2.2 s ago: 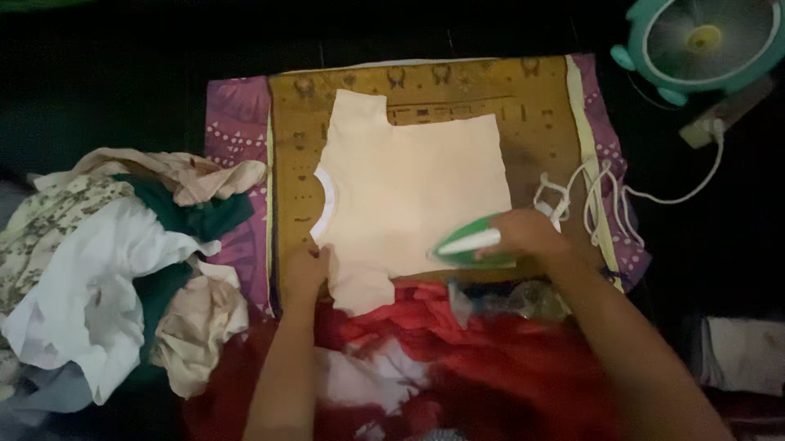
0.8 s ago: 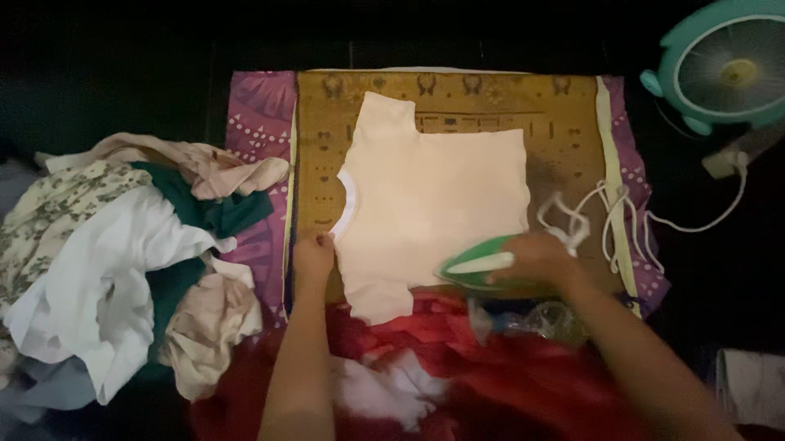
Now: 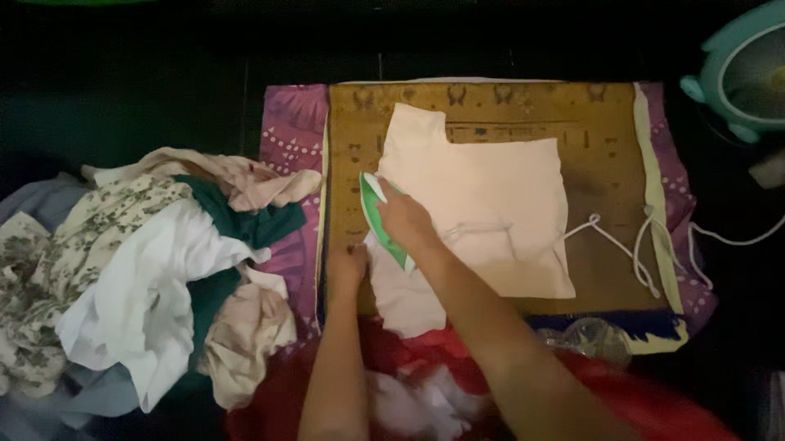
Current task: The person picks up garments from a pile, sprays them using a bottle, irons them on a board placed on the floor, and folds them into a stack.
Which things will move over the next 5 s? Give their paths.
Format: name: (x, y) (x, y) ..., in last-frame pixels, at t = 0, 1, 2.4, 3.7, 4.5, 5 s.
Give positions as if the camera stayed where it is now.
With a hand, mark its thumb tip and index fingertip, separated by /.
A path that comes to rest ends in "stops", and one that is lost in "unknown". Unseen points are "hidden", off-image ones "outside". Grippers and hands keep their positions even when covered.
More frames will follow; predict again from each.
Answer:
pale peach T-shirt: (469, 214) (471, 218) (439, 224) (447, 226) stops
green and white iron: (389, 223) (409, 196) (497, 216) (523, 214) (496, 244) (573, 228)
left hand: (361, 247)/(355, 251) (386, 256)/(368, 233) (414, 270)/(385, 239) (429, 292)/(384, 240) (426, 301)/(385, 240) (425, 301)/(385, 239)
right hand: (380, 205)/(383, 179) (400, 177)/(406, 154) (471, 218)/(492, 203) (505, 217)/(520, 207) (477, 259)/(481, 242) (561, 200)/(582, 209)

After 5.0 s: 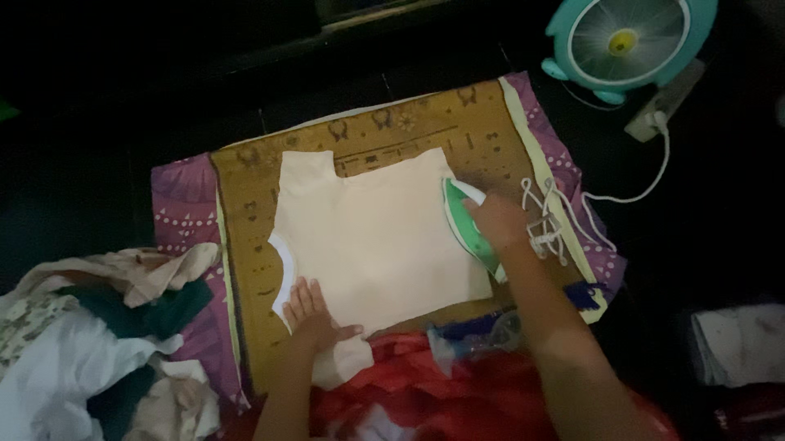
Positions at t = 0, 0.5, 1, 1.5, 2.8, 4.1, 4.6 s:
green and white iron: (481, 227) (436, 214) (448, 263) (467, 264) (534, 252) stops
left hand: (361, 332)/(310, 280) (361, 332)/(310, 282) (361, 331)/(308, 280) (370, 348)/(332, 323) (272, 370)/(269, 348) (272, 317)/(263, 310) (279, 320)/(263, 321)
right hand: (463, 203)/(488, 206) (416, 207)/(436, 197) (444, 281)/(445, 260) (448, 265)/(464, 250) (478, 300)/(468, 284) (458, 259)/(460, 245) (521, 229)/(534, 213)

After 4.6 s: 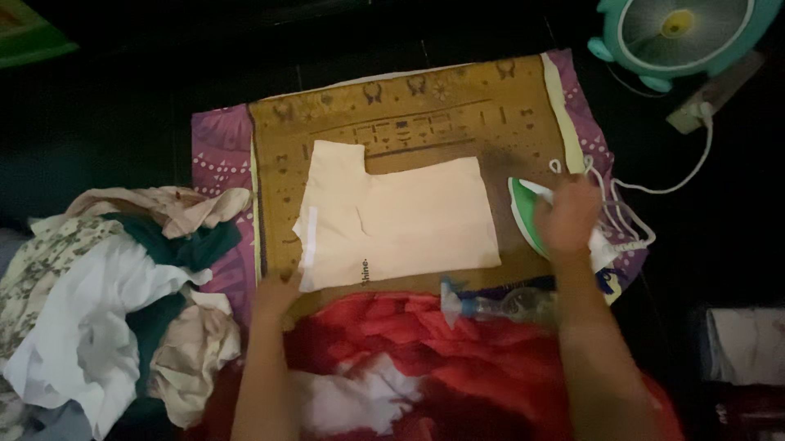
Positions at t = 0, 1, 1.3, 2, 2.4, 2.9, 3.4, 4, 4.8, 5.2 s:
green and white iron: (558, 224) (350, 265) (403, 267) (449, 187) (464, 187) (464, 187) (464, 187) (464, 187) (455, 182) (426, 179)
left hand: (300, 271)/(285, 271) (307, 281)/(301, 286) (300, 280)/(300, 281) (312, 220)/(290, 212) (309, 214)/(307, 214) (313, 294)/(315, 291) (320, 272)/(309, 279) (309, 259)/(297, 261) (329, 235)/(312, 218) (311, 210)/(299, 212)
right hand: (545, 202)/(561, 187) (329, 275)/(349, 254) (388, 282)/(393, 257) (428, 188)/(441, 168) (363, 246)/(353, 261) (379, 231)/(356, 261) (362, 265)/(364, 272) (363, 259)/(367, 257) (437, 174)/(460, 170) (409, 180)/(448, 182)

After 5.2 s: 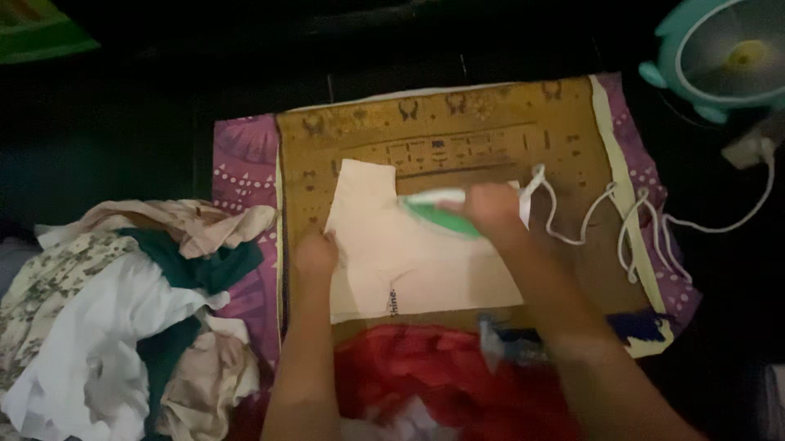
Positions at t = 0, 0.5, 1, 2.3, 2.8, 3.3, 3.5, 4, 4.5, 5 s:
pale peach T-shirt: (420, 251) (419, 251) (416, 252) (416, 284) (421, 283) (422, 280) (423, 296) (403, 284) (404, 274) (429, 279)
green and white iron: (460, 211) (517, 193) (589, 200) (589, 200) (589, 200) (513, 213) (409, 275) (428, 283) (503, 281) (503, 281)
left hand: (331, 232)/(318, 233) (326, 237)/(312, 240) (345, 199)/(329, 186) (337, 333)/(340, 324) (347, 270)/(339, 249) (319, 255)/(307, 256) (323, 250)/(318, 255) (332, 273)/(326, 262) (337, 336)/(336, 330) (345, 266)/(349, 264)
right hand: (439, 209)/(479, 213) (495, 183)/(532, 194) (502, 197)/(487, 171) (518, 303)/(509, 286) (515, 259)/(520, 235) (505, 221)/(522, 200) (390, 277)/(407, 259) (416, 288)/(423, 266) (409, 327)/(386, 301) (394, 270)/(396, 268)

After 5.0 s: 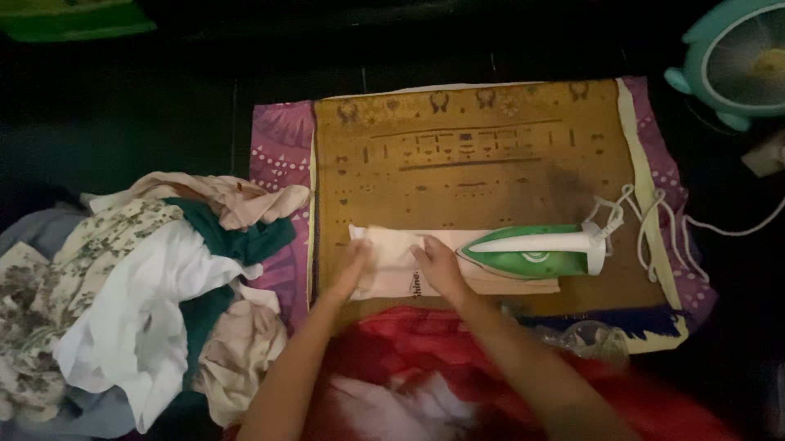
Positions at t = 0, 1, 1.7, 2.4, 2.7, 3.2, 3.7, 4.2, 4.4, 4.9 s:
pale peach T-shirt: (448, 261) (458, 263) (461, 269) (441, 253) (443, 257) (454, 261) (452, 230) (436, 261) (437, 258) (442, 241)
green and white iron: (534, 252) (417, 261) (417, 264) (522, 249) (600, 237) (608, 237) stops
left hand: (367, 244)/(370, 244) (362, 276)/(362, 277) (346, 241)/(343, 248) (355, 238)/(332, 243) (373, 268)/(354, 267) (373, 275)/(416, 286) (426, 179)/(441, 182) (422, 254)/(447, 271) (423, 257)/(447, 280) (420, 248)/(429, 246)
right hand: (414, 250)/(416, 249) (400, 263)/(414, 245) (416, 272)/(418, 251) (520, 256)/(525, 235) (548, 227)/(570, 206) (412, 272)/(400, 245) (492, 319)/(448, 303) (441, 346)/(427, 325) (448, 301)/(440, 290) (459, 214)/(451, 207)

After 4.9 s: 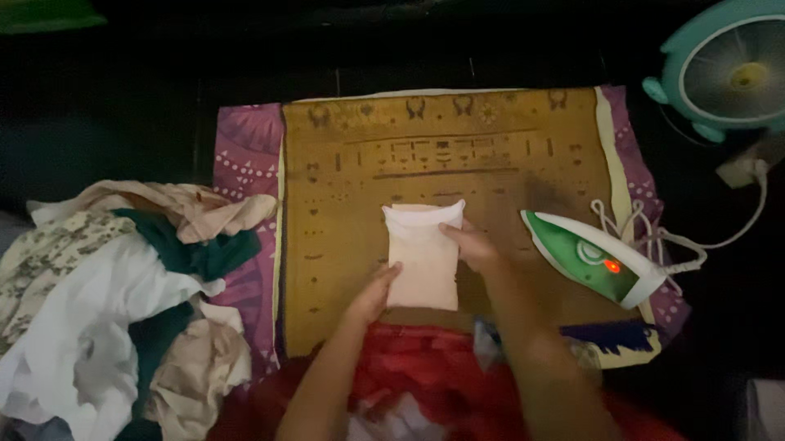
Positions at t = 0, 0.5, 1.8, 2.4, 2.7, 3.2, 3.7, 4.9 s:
pale peach T-shirt: (423, 257) (424, 255) (419, 253) (420, 267) (421, 256) (423, 246) (431, 274) (435, 261)
green and white iron: (591, 257) (591, 257) (426, 268) (417, 240) (447, 221) (564, 233) (564, 233) (524, 222)
left hand: (400, 263)/(410, 260) (399, 269)/(400, 257) (356, 281)/(352, 280) (390, 279)/(386, 268) (409, 300)/(417, 287) (409, 287)/(414, 278) (389, 285)/(389, 270) (392, 279)/(385, 281)
right hand: (441, 228)/(433, 220) (444, 221)/(448, 210) (395, 267)/(413, 248) (384, 232)/(409, 218) (419, 208)/(450, 214) (429, 301)/(420, 265) (449, 237)/(443, 223) (496, 204)/(513, 198)

